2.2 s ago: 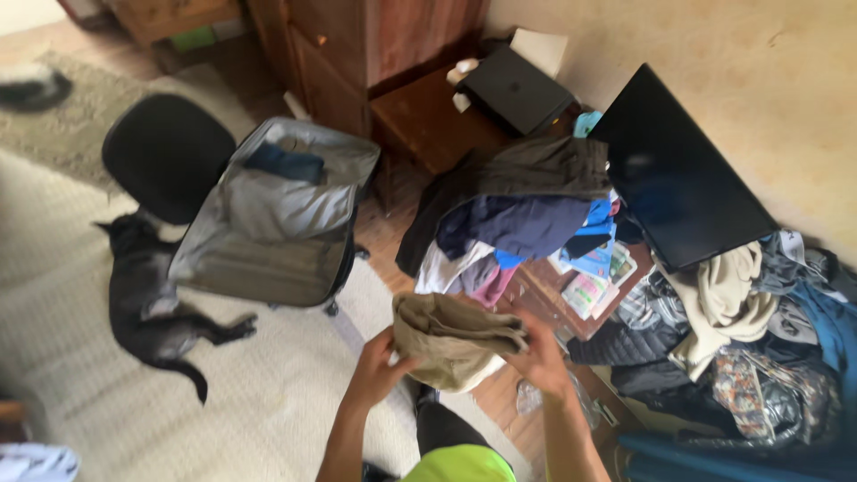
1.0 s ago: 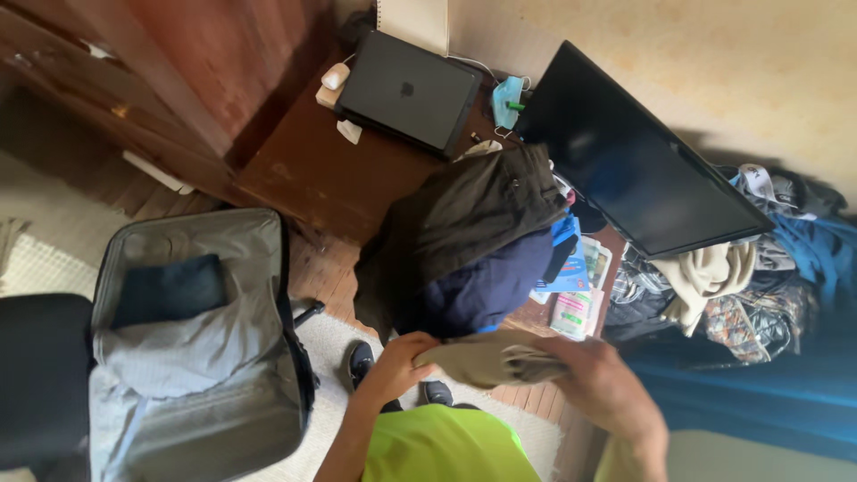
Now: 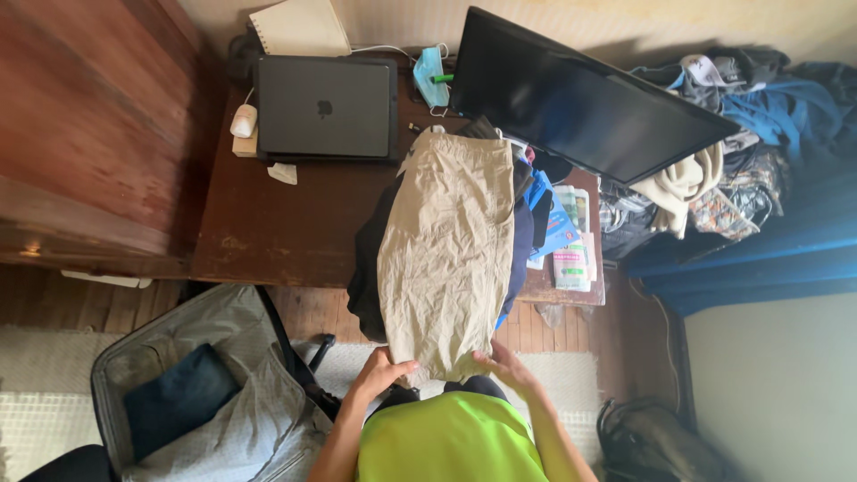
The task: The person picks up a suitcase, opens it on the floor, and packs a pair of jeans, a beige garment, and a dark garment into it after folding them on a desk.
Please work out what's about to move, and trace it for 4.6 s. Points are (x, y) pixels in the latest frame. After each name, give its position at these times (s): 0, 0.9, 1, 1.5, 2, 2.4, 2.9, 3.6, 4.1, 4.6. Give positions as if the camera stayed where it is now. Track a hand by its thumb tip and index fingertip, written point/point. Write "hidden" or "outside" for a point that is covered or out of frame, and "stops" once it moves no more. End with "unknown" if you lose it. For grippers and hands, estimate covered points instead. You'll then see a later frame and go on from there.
beige trousers: (446, 254) (449, 257) (450, 260) (446, 274) (446, 230) (446, 239) (454, 268) (459, 258) (447, 264) (474, 282)
left hand: (418, 368)/(411, 357) (400, 373)/(414, 371) (400, 378)/(404, 370) (389, 368)/(381, 335) (437, 280)/(430, 241) (406, 322)/(412, 283) (401, 349)/(399, 328) (480, 267)/(470, 232) (377, 274)/(354, 265) (469, 323)/(464, 332)
right hand: (471, 360)/(474, 343) (487, 367)/(474, 359) (486, 375)/(482, 361) (521, 366)/(494, 366) (473, 275)/(479, 243) (494, 314)/(472, 277) (517, 338)/(505, 322) (481, 264)/(488, 232) (508, 243)/(519, 216) (491, 274)/(488, 253)

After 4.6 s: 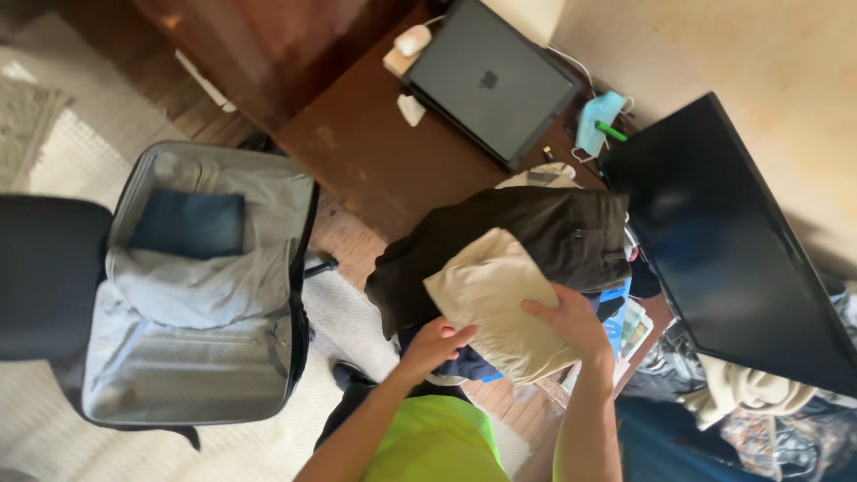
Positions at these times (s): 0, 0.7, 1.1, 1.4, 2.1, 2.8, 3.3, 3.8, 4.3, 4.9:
beige trousers: (502, 303) (495, 316) (504, 315) (503, 315) (487, 327) (327, 350) (261, 250) (197, 217) (187, 227) (191, 240)
left hand: (476, 334)/(465, 337) (455, 261)/(459, 253) (473, 261)/(469, 254) (465, 248)/(463, 246) (453, 332)/(442, 314) (271, 353)/(304, 331) (258, 275)/(258, 263) (212, 236)/(207, 238) (207, 242)/(204, 250) (193, 234)/(173, 227)
right hand: (523, 306)/(531, 286) (484, 250)/(476, 249) (485, 250)/(482, 249) (488, 244)/(488, 241) (498, 310)/(503, 287) (329, 325)/(329, 296) (267, 230)/(272, 212) (206, 204)/(204, 191) (196, 213)/(191, 202) (212, 243)/(202, 219)

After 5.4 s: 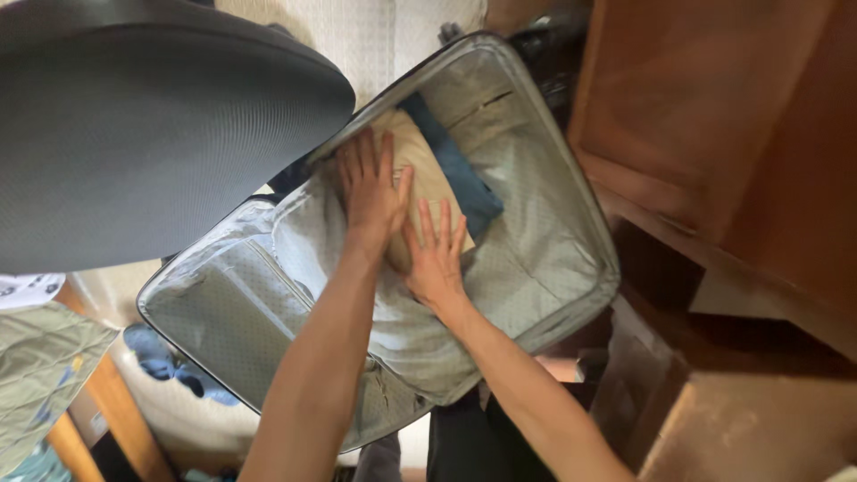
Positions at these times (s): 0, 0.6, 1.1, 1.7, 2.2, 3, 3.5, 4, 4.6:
beige trousers: (412, 190) (453, 234) stops
left hand: (411, 171)/(387, 133) outside outside outside outside outside outside outside outside
right hand: (398, 269)/(406, 222) outside outside outside outside outside outside outside outside

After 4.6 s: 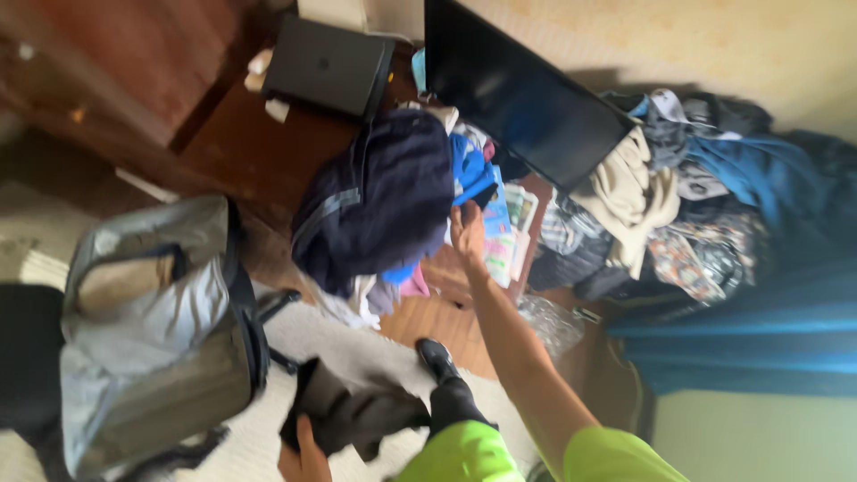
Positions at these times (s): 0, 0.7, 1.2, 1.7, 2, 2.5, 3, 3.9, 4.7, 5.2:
dark olive-brown trousers: (348, 412) (357, 374) (336, 397) (346, 382) outside (319, 477) (342, 426) (381, 396) (385, 423) (379, 442)
left hand: (300, 409)/(305, 405) (326, 367)/(324, 370) (317, 452)/(313, 433) outside outside outside outside outside (346, 436)/(335, 414) (405, 473)/(408, 441)
right hand: (451, 207)/(456, 203) (442, 195)/(459, 169) (345, 455)/(323, 412) outside/(303, 465) outside outside (413, 470)/(404, 441) (394, 447)/(393, 439) outside (430, 438)/(427, 395)

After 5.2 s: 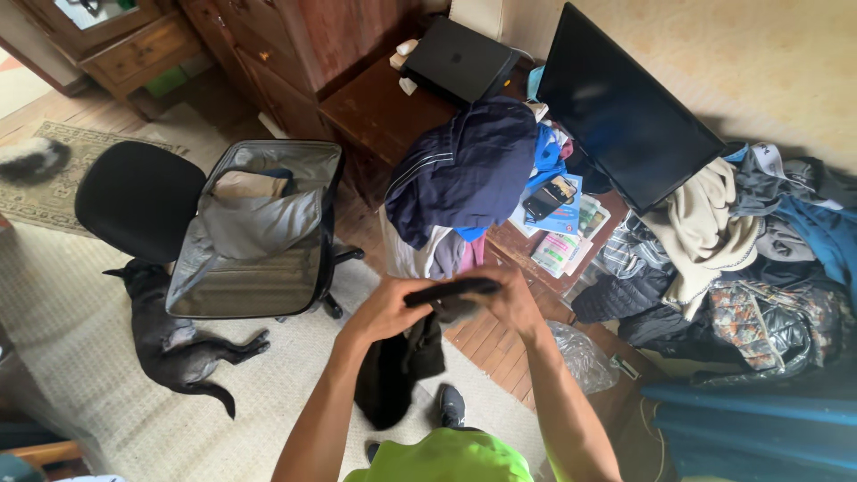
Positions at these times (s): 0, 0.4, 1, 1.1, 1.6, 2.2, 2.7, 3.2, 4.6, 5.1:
dark olive-brown trousers: (408, 341) (448, 287) (428, 308) (404, 325) (390, 309) (387, 244) (461, 254) (479, 262) (488, 165) (466, 179)
left hand: (435, 308)/(445, 288) (376, 300)/(374, 294) (317, 312)/(331, 292) (300, 342)/(316, 324) (301, 277)/(304, 272) (369, 240)/(396, 217) (393, 249)/(401, 248) (395, 250)/(400, 213) (406, 131)/(402, 123) (386, 271)/(381, 263)
right hand: (462, 293)/(470, 260) (496, 252)/(491, 234) (517, 275)/(518, 276) (501, 305)/(501, 301) (442, 287)/(450, 284) (399, 272)/(429, 222) (438, 240)/(451, 212) (502, 260)/(522, 216) (577, 67)/(598, 40) (454, 298)/(471, 284)

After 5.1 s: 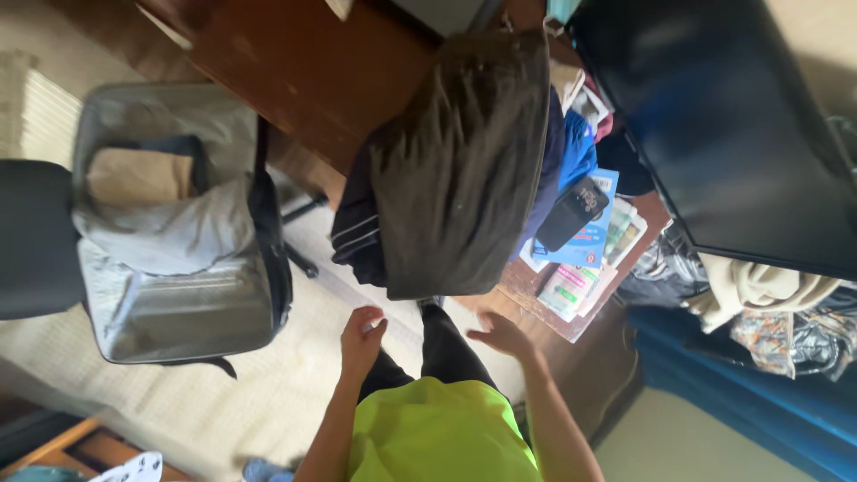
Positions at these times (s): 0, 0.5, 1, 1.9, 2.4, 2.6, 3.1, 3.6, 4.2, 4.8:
dark olive-brown trousers: (462, 167) (440, 183) (457, 217) (440, 294) (431, 321) (428, 314) (442, 326) (442, 307) (446, 339) (437, 345)
left hand: (386, 320)/(376, 305) (403, 325)/(393, 311) (419, 369)/(406, 336) (404, 447)/(408, 412) (376, 470)/(367, 459) (392, 477)/outside outside outside/(366, 447) outside outside
right hand: (469, 332)/(484, 304) (441, 321)/(461, 302) (454, 362)/(463, 343) (460, 445)/(493, 395) (461, 461)/(460, 460) (480, 452)/(469, 445) outside/(478, 480) outside/(480, 481) outside outside

